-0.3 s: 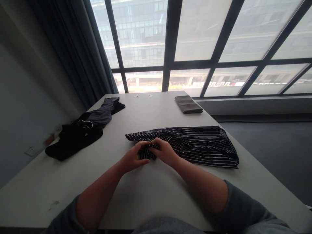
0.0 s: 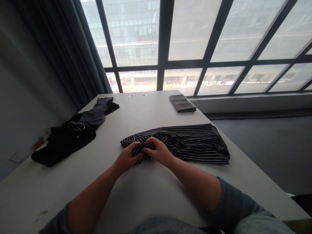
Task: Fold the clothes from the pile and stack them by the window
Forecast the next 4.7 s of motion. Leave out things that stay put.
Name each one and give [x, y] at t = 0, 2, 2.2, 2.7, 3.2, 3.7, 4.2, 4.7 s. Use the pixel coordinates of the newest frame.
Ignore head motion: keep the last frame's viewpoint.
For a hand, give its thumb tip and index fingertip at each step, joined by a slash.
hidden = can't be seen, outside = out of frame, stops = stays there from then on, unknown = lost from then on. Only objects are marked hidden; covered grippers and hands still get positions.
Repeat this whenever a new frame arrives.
black and white striped garment: [179, 142] [83, 115] [77, 121] stops
gray printed T-shirt: [182, 103] [182, 103] [182, 103] [181, 102] [179, 105] [160, 127] [160, 133] [164, 136]
left hand: [142, 153]/[142, 145] [71, 138]/[71, 134] [80, 143]/[77, 137] [94, 144]/[93, 139] [85, 141]/[84, 136] [89, 131]/[86, 125] [112, 138]/[109, 134] [157, 153]/[160, 143]
right hand: [143, 150]/[146, 146] [176, 138]/[174, 139] [175, 131]/[173, 130] [178, 115]/[178, 113] [176, 117]/[176, 115] [156, 147]/[150, 145] [173, 143]/[172, 138] [171, 137]/[167, 133]

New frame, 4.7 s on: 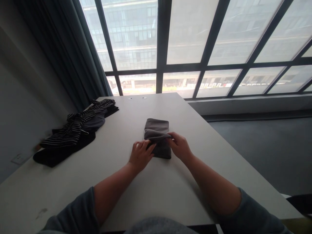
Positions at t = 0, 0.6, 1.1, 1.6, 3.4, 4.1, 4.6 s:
gray printed T-shirt: [157, 136] [154, 135] [150, 131] [158, 134] [134, 161] [93, 54] [74, 112]
left hand: [153, 153]/[156, 144] [146, 141]/[142, 130] [107, 129]/[109, 129] [105, 138]/[103, 137] [164, 192]/[175, 178] [75, 46]/[71, 46] unknown
right hand: [166, 138]/[163, 133] [158, 158]/[153, 148] [190, 126]/[188, 127] unknown

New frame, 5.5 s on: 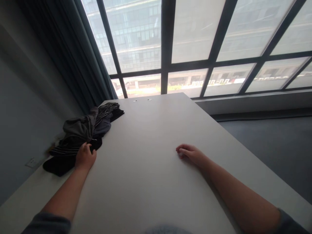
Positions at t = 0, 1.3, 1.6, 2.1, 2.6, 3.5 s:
left hand: [95, 149]/[94, 145] [148, 154]/[149, 144] [149, 155]/[151, 145] stops
right hand: [179, 150]/[177, 150] [173, 152]/[168, 144] stops

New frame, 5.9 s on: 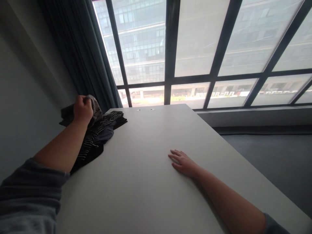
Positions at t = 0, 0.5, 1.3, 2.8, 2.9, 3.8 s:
gray printed T-shirt: hidden [135, 166] [129, 162] [128, 168] [125, 180] [101, 214]
right hand: [172, 164]/[168, 155] [172, 161]/[168, 156] [173, 149]/[167, 148] [150, 161]/[149, 128] [158, 158]/[155, 143] [145, 178]/[143, 160]

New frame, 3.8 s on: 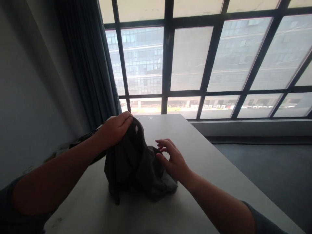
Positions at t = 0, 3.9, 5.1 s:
gray printed T-shirt: [136, 162] [175, 160] [181, 146]
left hand: [134, 118]/[133, 123] [143, 116]/[141, 113] [106, 212]/[128, 173]
right hand: [152, 158]/[150, 148] [191, 118]/[192, 118] [280, 174]/[245, 158]

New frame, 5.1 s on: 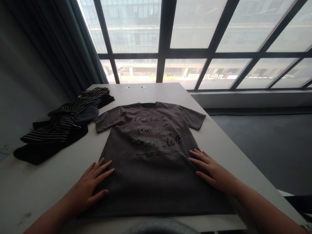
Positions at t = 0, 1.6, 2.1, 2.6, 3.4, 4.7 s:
gray printed T-shirt: [152, 148] [155, 177] [154, 166] [153, 165] [153, 165] [154, 155]
left hand: [104, 191]/[114, 170] [69, 217]/[84, 201] [109, 145]/[109, 145] [138, 118]/[138, 117] [137, 112]/[136, 113] [136, 118]/[134, 114]
right hand: [196, 173]/[187, 160] outside/[235, 213] [195, 149]/[192, 147] unknown

